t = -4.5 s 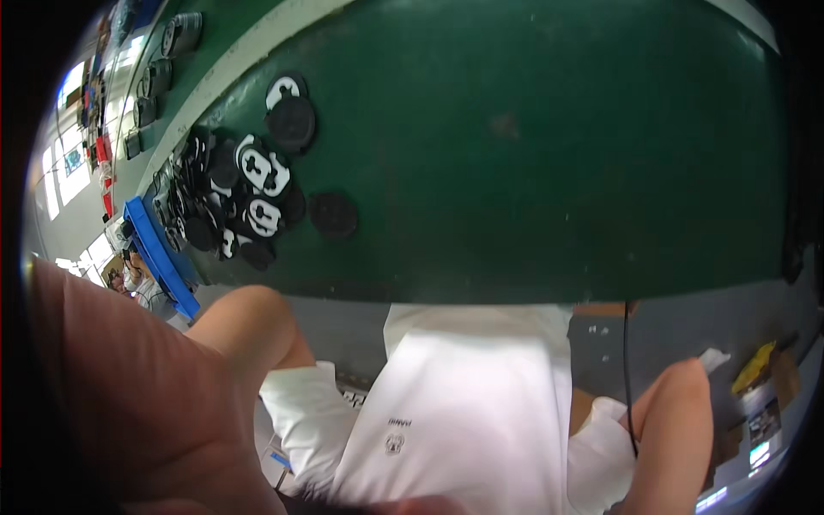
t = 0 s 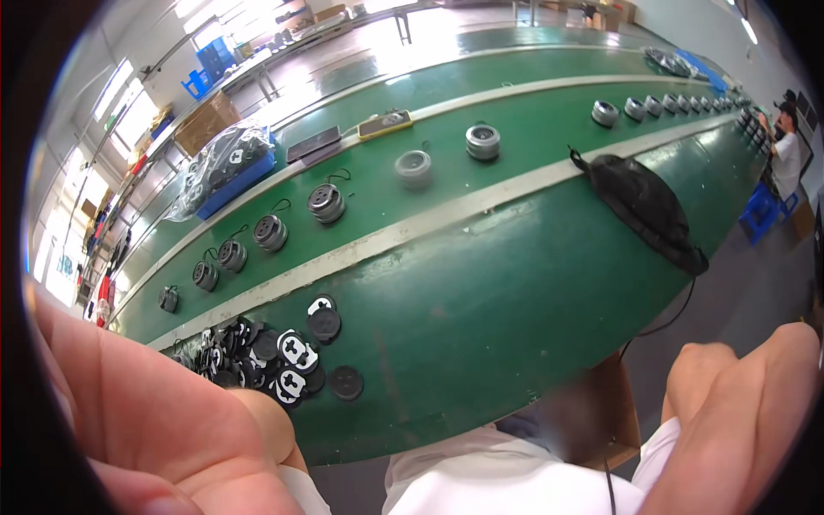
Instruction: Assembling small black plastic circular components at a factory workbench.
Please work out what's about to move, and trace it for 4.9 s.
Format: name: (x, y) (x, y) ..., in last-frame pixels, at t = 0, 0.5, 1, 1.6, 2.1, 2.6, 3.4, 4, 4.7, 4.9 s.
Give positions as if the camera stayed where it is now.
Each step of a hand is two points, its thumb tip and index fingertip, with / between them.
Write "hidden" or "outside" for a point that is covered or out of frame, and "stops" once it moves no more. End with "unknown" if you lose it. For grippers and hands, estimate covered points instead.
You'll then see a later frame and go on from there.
round gray speaker with strap: (327, 202) (327, 202) (327, 202) (353, 193) (450, 307) stops
black round rubber pad: (345, 382) (345, 382) (345, 382) (345, 382) (372, 357) (403, 327) (410, 309) (446, 335) (498, 384) (505, 370)

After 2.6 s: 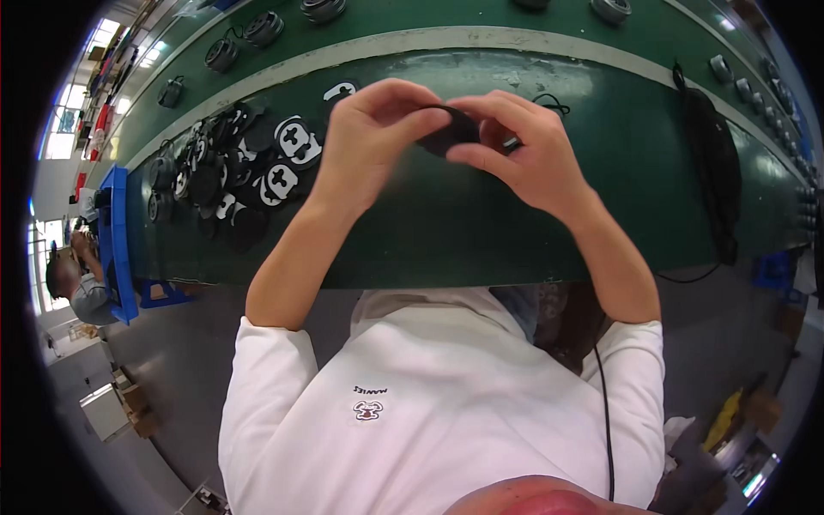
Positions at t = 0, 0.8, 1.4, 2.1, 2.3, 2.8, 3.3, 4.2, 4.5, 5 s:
round gray speaker with strap: (507, 136) (507, 136) (507, 136) (507, 136) (507, 136) (507, 136) (492, 203) (481, 204) stops
black round rubber pad: (447, 131) (473, 109) (504, 159) (524, 243) (540, 231) (558, 225) (532, 208) (502, 201) stops
left hand: (431, 130)/(424, 98) (466, 138)/(470, 119) (484, 185)/(494, 168) (490, 241)/(509, 209) (498, 242)/(523, 207) (517, 234)/(545, 198) (482, 232)/(517, 150) (492, 243)/(508, 165) (493, 239)/(507, 174) (494, 232)/(506, 180)
right hand: (467, 153)/(460, 128) (492, 134)/(488, 118) (524, 183)/(518, 173) (618, 327)/(616, 323) (658, 310)/(662, 288) (553, 249)/(570, 212) (553, 225)/(561, 192) (530, 233)/(535, 196) stops

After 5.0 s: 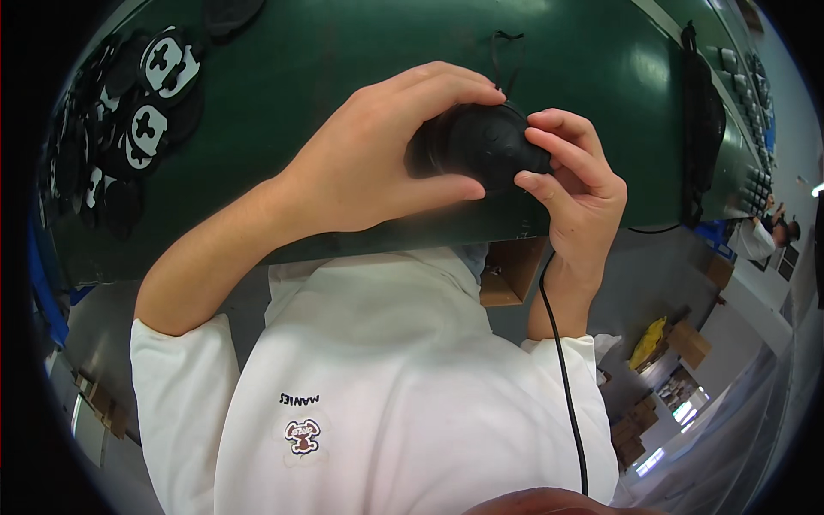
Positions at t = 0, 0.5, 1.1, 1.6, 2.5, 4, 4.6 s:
round gray speaker with strap: (458, 142) (500, 136) (526, 138) outside hidden hidden hidden
black round rubber pad: (496, 145) (500, 146) outside hidden hidden hidden hidden
black round rubber pad: (232, 12) (232, 12) (232, 12) (232, 12) (232, 12) (506, 74) (491, 86)
left hand: (465, 181)/(496, 110) (453, 191)/(494, 169) (452, 173)/(509, 174) unknown
right hand: (509, 183)/(523, 135) (521, 177)/(526, 145) (607, 138)/(601, 126) (610, 130)/(602, 118) (609, 133)/(600, 120) (540, 146)/(550, 137) (535, 163)/(536, 149)

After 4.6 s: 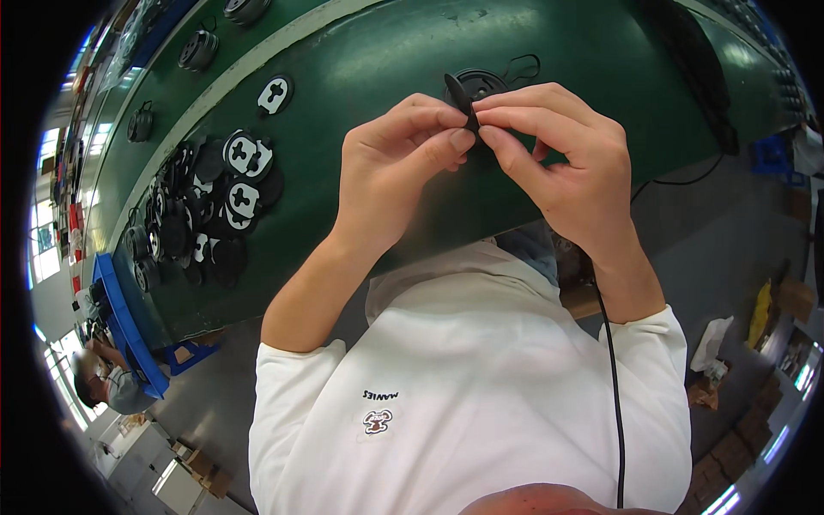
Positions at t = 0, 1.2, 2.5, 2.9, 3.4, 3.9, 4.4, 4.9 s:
round gray speaker with strap: (479, 93) (479, 93) (475, 140) (473, 143) (463, 138) (446, 139) (443, 139) (466, 114)
black round rubber pad: (461, 102) (493, 158) (516, 151) (533, 150) (530, 136) (492, 137) (489, 136) (493, 128)
left hand: (462, 145)/(467, 127) (445, 161)/(459, 141) (473, 188)/(483, 94) (483, 185)/(480, 93) (484, 185)/(479, 99) (486, 175)/(477, 104) (489, 172)/(479, 107) (483, 175)/(493, 154)
right hand: (499, 135)/(486, 123) (649, 137)/(646, 131) (545, 167)/(546, 133) (546, 166)/(546, 120) (551, 168)/(550, 117) (519, 168)/(516, 122) (517, 163)/(513, 120) (520, 156)/(512, 121)

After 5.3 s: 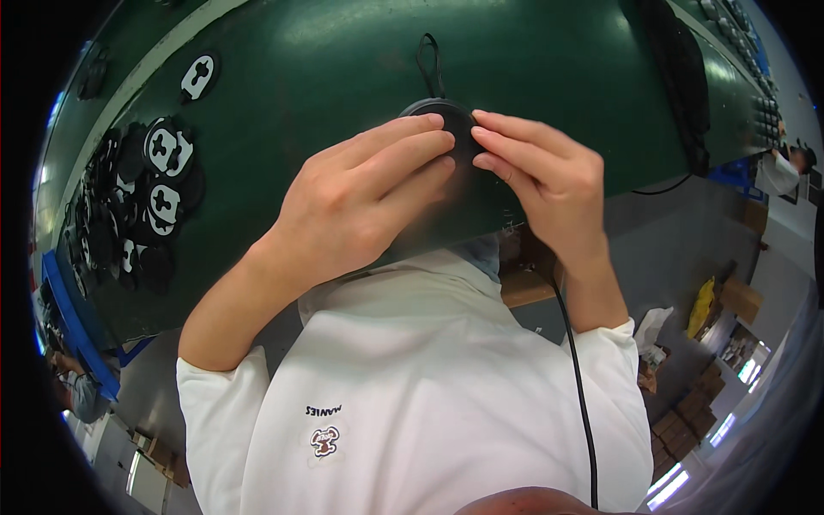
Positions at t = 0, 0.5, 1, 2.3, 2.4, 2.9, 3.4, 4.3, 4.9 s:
round gray speaker with strap: (438, 129) (469, 140) outside outside outside hidden hidden hidden hidden
black round rubber pad: (452, 134) outside outside hidden hidden hidden hidden hidden hidden
black round rubber pad: (198, 76) (198, 76) (198, 76) (227, 53) (342, 60) (423, 83) (425, 102) (472, 185) (502, 174)
left hand: (426, 177)/(438, 163) (428, 162)/(475, 148) outside (230, 65)/(236, 43) (314, 62)/(321, 42) (410, 136)/(415, 117) (412, 154)/(418, 134) (422, 213)/(440, 172) (448, 207)/(475, 144)
right hand: (480, 166)/(475, 141) (566, 112)/(558, 100) (572, 95)/(564, 84) (571, 118)/(562, 104) (515, 159)/(514, 138) (446, 126)/(448, 110) (451, 144)/(449, 133) (597, 234)/(598, 224) (515, 220)/(531, 182)

